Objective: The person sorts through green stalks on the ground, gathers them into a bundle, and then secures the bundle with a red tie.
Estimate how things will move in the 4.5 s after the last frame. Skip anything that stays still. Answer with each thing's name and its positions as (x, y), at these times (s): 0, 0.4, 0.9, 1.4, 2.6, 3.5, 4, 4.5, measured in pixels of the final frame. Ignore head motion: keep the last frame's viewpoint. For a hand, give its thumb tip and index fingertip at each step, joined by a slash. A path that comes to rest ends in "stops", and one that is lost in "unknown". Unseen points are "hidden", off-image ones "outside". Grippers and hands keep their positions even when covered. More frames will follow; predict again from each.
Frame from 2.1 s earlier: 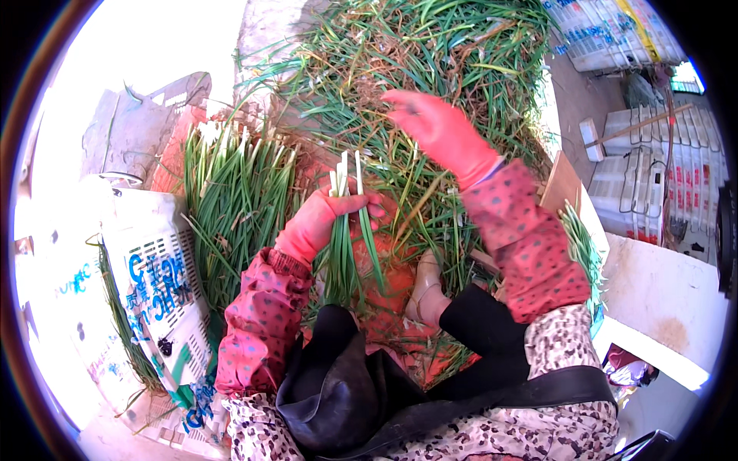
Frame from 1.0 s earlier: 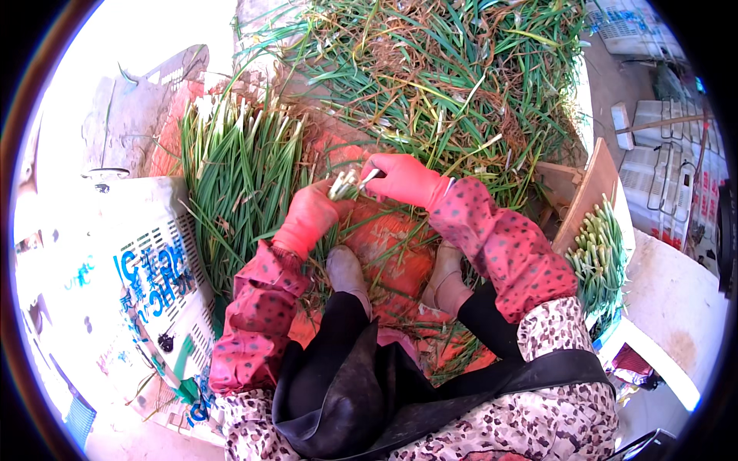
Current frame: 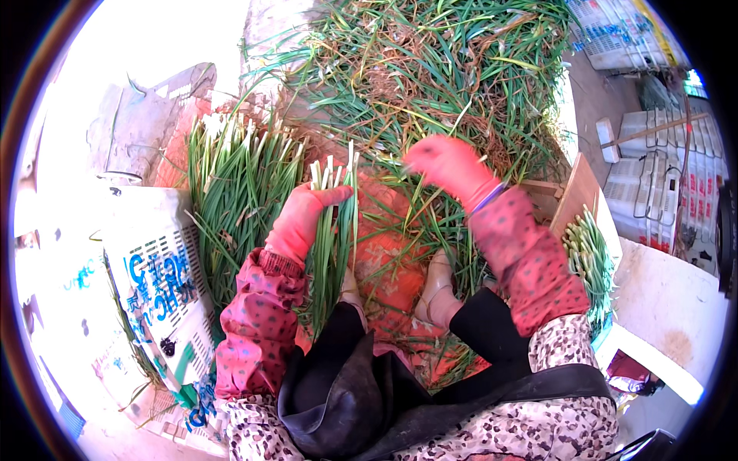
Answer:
bunch of green stalks: (332, 240) (328, 240) (329, 241) (337, 233) (259, 295) (273, 273) (300, 265) (316, 263)
single green stalk: hidden hidden hidden hidden hidden (340, 237) (333, 231) (337, 215)
left hand: (347, 188)/(352, 190) (351, 193)/(357, 193) (356, 202)/(359, 200) (374, 183)/(379, 186) (273, 264)/(275, 263) (281, 239)/(279, 216) (310, 243)/(308, 236) (337, 232)/(331, 231)
right hand: (410, 161)/(411, 157) (376, 208)/(385, 214) (395, 165)/(390, 152) (372, 136)/(366, 121) (321, 197)/(336, 199) (357, 204)/(353, 203) (347, 215)/(349, 209) (334, 205)/(330, 204)

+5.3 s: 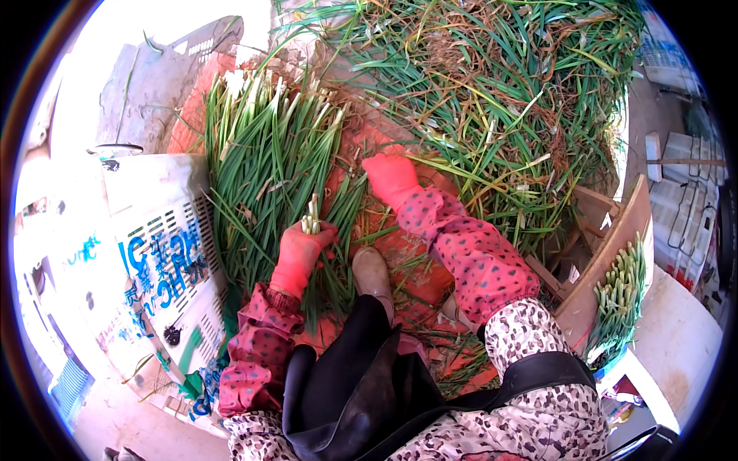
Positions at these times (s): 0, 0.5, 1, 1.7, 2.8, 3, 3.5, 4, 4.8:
bunch of green stalks: (321, 259) (329, 256) (327, 260) (315, 261) (315, 255) (369, 246) (462, 430) outside outside
single green stalk: (352, 194) (362, 191) (352, 202) (344, 217) hidden hidden hidden hidden hidden
single green stalk: hidden hidden hidden hidden (378, 193) (416, 186) (558, 397) hidden hidden
left hand: (331, 230)/(331, 228) (338, 218)/(337, 211) (346, 225)/(345, 219) (335, 229)/(336, 225) (333, 212)/(331, 211) (406, 181)/(413, 161) (549, 422)/(581, 368) outside/(522, 437) unknown
right hand: (372, 171)/(370, 167) (370, 175)/(387, 174) (346, 203)/(354, 205) (424, 155)/(420, 124) (377, 177)/(381, 185) (417, 149)/(434, 166) (697, 290)/(701, 241) (642, 444)/(656, 428) unknown

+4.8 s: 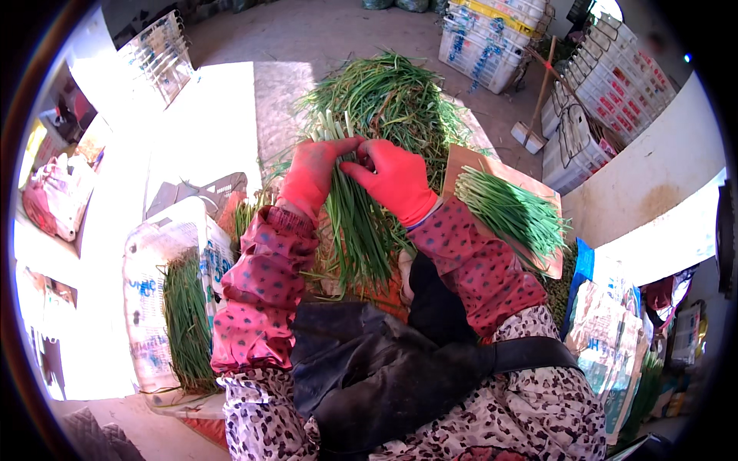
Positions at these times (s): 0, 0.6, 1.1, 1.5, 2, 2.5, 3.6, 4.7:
bunch of green stalks: (352, 207) (325, 198) (323, 214) (359, 236) (377, 256) (366, 244) (342, 262) (327, 337)
left hand: (348, 148)/(357, 143) (322, 130)/(331, 131) (342, 202)/(339, 187) (380, 318)/(401, 305) (397, 344)/(405, 333) (376, 312)/(385, 309) (361, 310)/(366, 309) (310, 406)/(317, 407)
right hand: (354, 158)/(365, 155) (370, 198)/(370, 164) (394, 252)/(367, 276) (360, 256)/(338, 255) (374, 302)/(362, 283) (380, 271)/(372, 257) (354, 279)/(360, 275) (392, 262)/(389, 258)

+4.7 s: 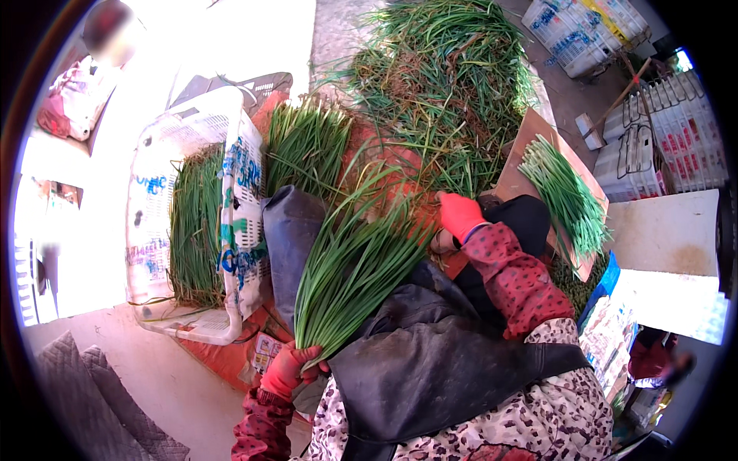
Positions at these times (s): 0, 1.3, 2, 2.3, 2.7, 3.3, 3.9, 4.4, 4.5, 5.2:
bunch of green stalks: (352, 271) (347, 282) (355, 273) (345, 280) (332, 313) (522, 227) (475, 254) (469, 263) (472, 264) (478, 273)
left hand: (317, 346)/(323, 348) (318, 356)/(321, 354) (320, 334)/(322, 336) (312, 329)/(312, 331) (292, 329)/(291, 330) (322, 205)/(324, 214) (488, 238)/(498, 222) (484, 250)/(496, 231) (483, 255)/(497, 237) (491, 228)/(504, 227)
right hand: (440, 205)/(437, 199) (362, 225)/(356, 216) (401, 170)/(407, 169) (340, 231)/(323, 194) (344, 337)/(328, 325) (511, 247)/(499, 245) (499, 265)/(492, 245) (529, 148)/(529, 152) (551, 140)/(544, 141) (460, 167)/(469, 162)

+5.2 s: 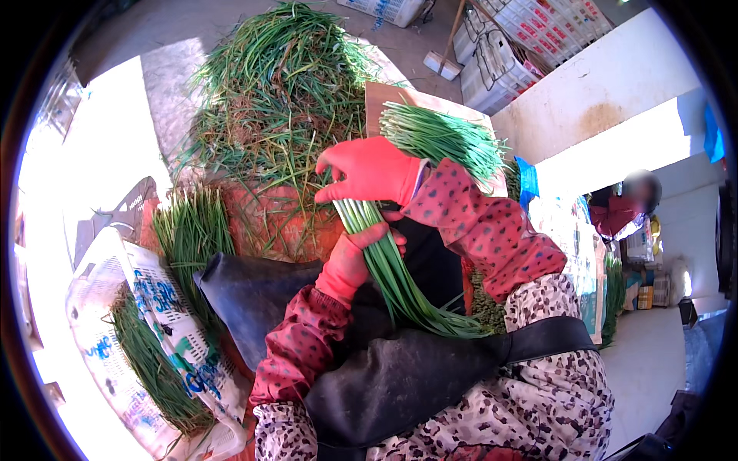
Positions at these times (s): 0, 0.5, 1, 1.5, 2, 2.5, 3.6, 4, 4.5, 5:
bunch of green stalks: (390, 271) (276, 211) (349, 202) (478, 163) (436, 136) (438, 132) (440, 142) (465, 146) (465, 150) (460, 142)
red tie: hidden hidden hidden hidden hidden hidden (417, 109) (438, 112) stops
left hand: (376, 226)/(390, 215) (180, 188)/(189, 174) (207, 171)/(218, 154) (315, 127)/(319, 117) (415, 179)/(433, 162) (403, 157)/(423, 124) (399, 154)/(408, 126) (407, 156)/(416, 117) (399, 161)/(409, 122) (413, 160)/(409, 125)
right hand: (316, 191)/(325, 178) (407, 237)/(397, 231) (302, 220)/(300, 154) (490, 181)/(491, 161) (449, 137)/(447, 122) (439, 129)/(434, 115) (414, 132)/(415, 134) (424, 204)/(432, 207) (409, 147)/(404, 160) (434, 163)/(431, 158)

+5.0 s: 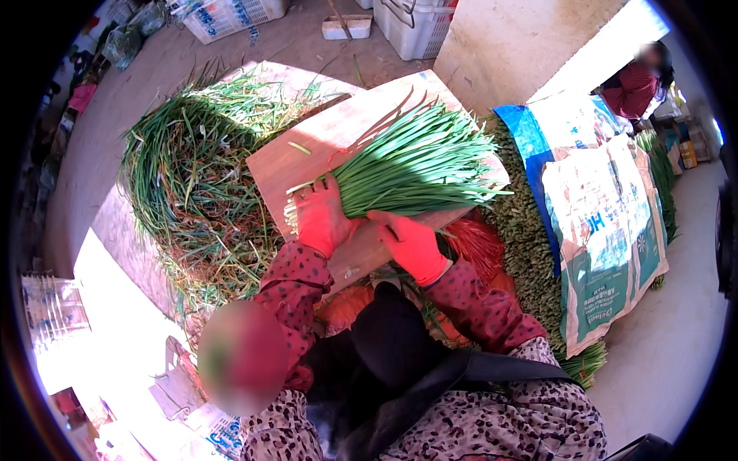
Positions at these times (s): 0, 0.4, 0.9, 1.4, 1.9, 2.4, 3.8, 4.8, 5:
red tie: (340, 158) (332, 161) (352, 178) (338, 179) (344, 177) (350, 175) (346, 211) hidden hidden
left hand: (360, 215)/(328, 174) (349, 216)/(324, 176) (337, 156)/(327, 158) (333, 162)/(326, 168) (339, 171)/(334, 174) (341, 171)/(341, 173) (349, 184)/(342, 159) (374, 182)/(373, 171) (376, 182)/(375, 171)
right hand: (380, 223)/(375, 214) (354, 217)/(356, 212) (347, 197)/(358, 196) (340, 191)/(348, 199) (343, 183)/(353, 195) (344, 182)/(356, 194) (400, 185)/(396, 168) (431, 168)/(432, 162) (428, 169)/(431, 165)

